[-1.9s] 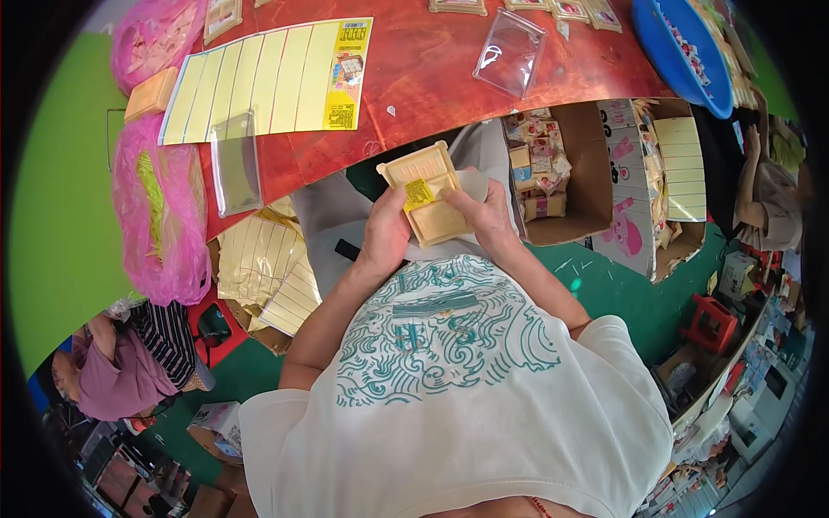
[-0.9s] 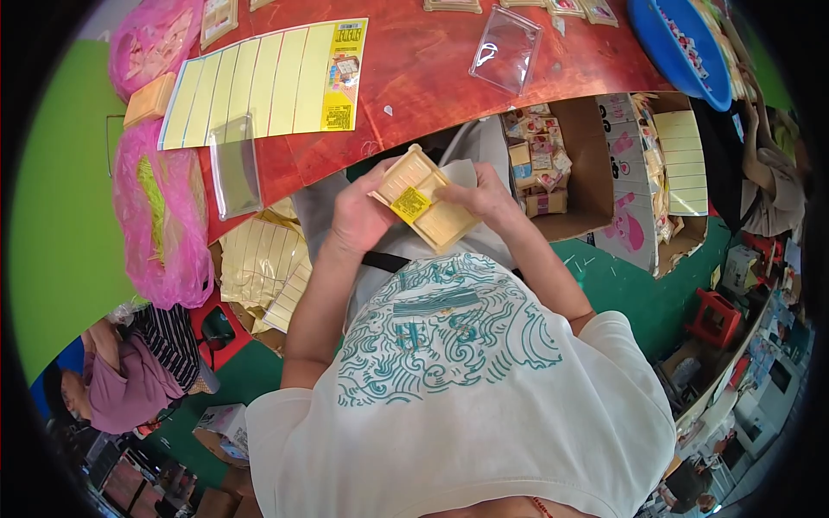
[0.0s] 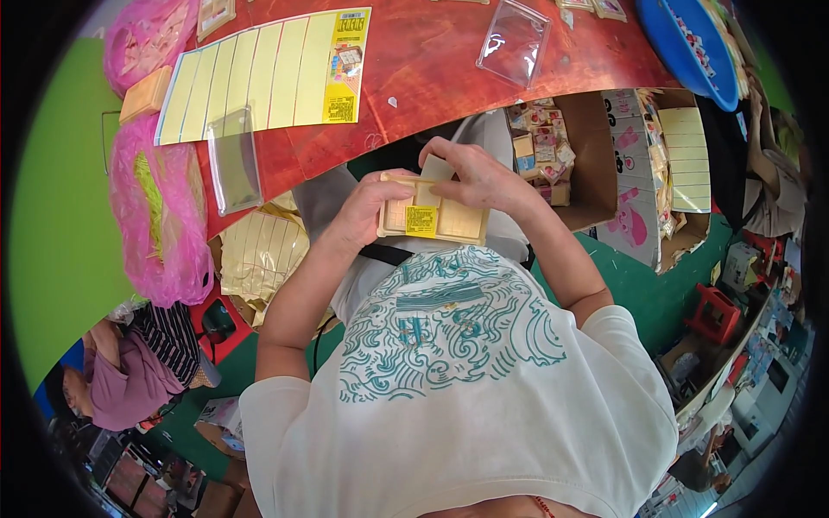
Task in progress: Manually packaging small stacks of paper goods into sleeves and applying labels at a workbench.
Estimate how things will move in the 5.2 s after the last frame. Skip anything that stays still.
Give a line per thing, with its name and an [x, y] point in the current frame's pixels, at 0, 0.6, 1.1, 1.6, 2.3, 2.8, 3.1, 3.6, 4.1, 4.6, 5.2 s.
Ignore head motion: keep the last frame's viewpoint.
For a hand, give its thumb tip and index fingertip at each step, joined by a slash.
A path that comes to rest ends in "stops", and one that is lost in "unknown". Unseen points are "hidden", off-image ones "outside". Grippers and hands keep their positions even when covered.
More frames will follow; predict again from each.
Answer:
left hand: [409, 190]/[426, 181] [408, 193]/[420, 184] [407, 201]/[421, 193] [414, 205]/[428, 197] [410, 204]/[424, 194] [413, 205]/[428, 196] [418, 206]/[431, 200] [422, 210]/[434, 201] [420, 210]/[432, 201] [422, 209]/[437, 203] [425, 211]/[437, 196]
right hand: [441, 185]/[429, 162] [443, 209]/[440, 202] [452, 225]/[451, 218] [454, 217]/[452, 212] [452, 226]/[452, 220] [456, 226]/[457, 222] [453, 220]/[453, 215] [457, 212]/[461, 201] [451, 224]/[448, 218] [454, 180]/[457, 172] [454, 220]/[450, 214]

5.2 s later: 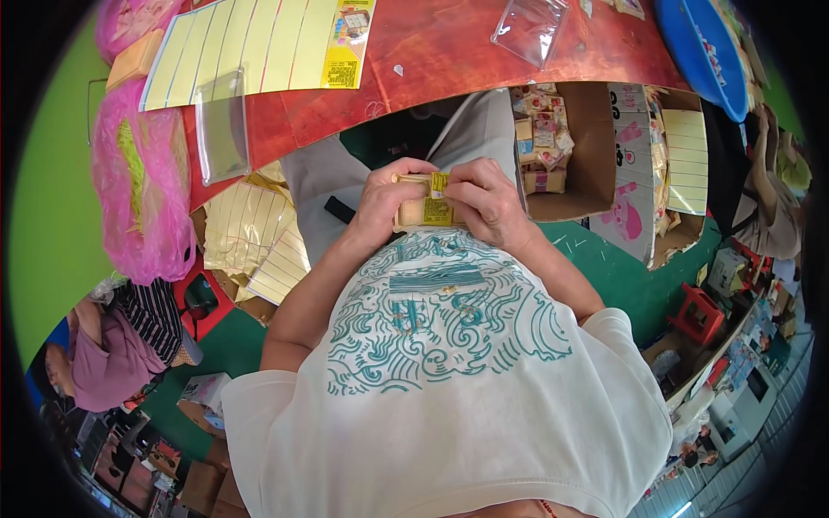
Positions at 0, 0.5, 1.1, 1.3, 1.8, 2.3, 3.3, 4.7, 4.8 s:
tan plastic tray pack with yellow label: [438, 202] [439, 201] [435, 203] [432, 202] [438, 194] [437, 193] [472, 172] [488, 164] [481, 163]
left hand: [423, 187]/[437, 172] [421, 184]/[432, 171] [425, 187]/[435, 174] [420, 184]/[431, 170] [416, 179]/[427, 165] [418, 179]/[429, 164] [450, 157]/[459, 156] [490, 131]/[500, 127] [482, 129]/[491, 126]
right hand: [454, 199]/[451, 192] [456, 209]/[452, 158] [446, 201]/[440, 195] [443, 203]/[434, 194] [448, 218]/[432, 203] [461, 204]/[442, 180] [478, 165]/[479, 156] [505, 149]/[488, 137] [496, 151]/[479, 136]

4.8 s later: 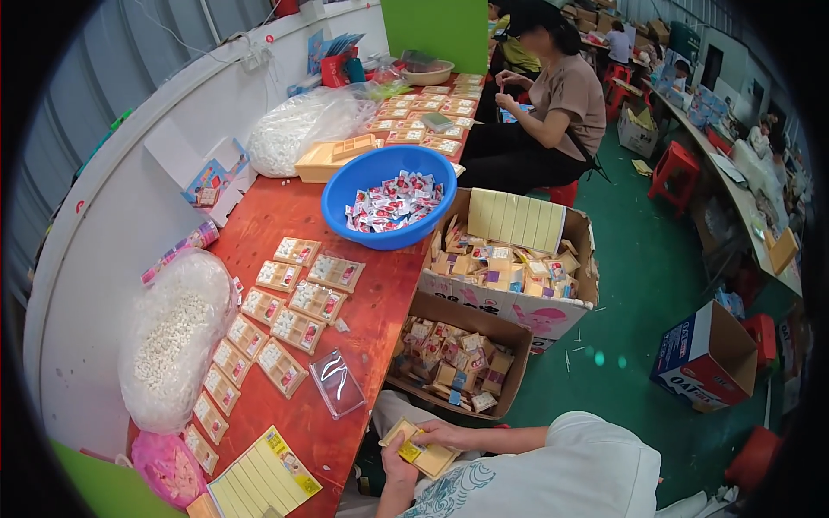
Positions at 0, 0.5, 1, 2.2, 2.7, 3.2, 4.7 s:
tan plastic tray pack with yellow label: [420, 448] [418, 455] [429, 402] [479, 189] [477, 287] [482, 327] hidden
clear plastic lid: [337, 383] [337, 383] [337, 383] [337, 383] [337, 383] [337, 383] [341, 426]
left hand: [400, 434]/[405, 424] [386, 441]/[391, 428] [395, 441]/[406, 424] [406, 448]/[411, 435] [410, 443]/[415, 431] [421, 447]/[425, 432] [362, 444]/[315, 427]
right hand: [412, 440]/[402, 440] [410, 454]/[399, 451] [429, 397]/[415, 387] [480, 185]/[483, 184] [475, 282]/[471, 278] [485, 324]/[481, 315] [337, 431]/[337, 432]

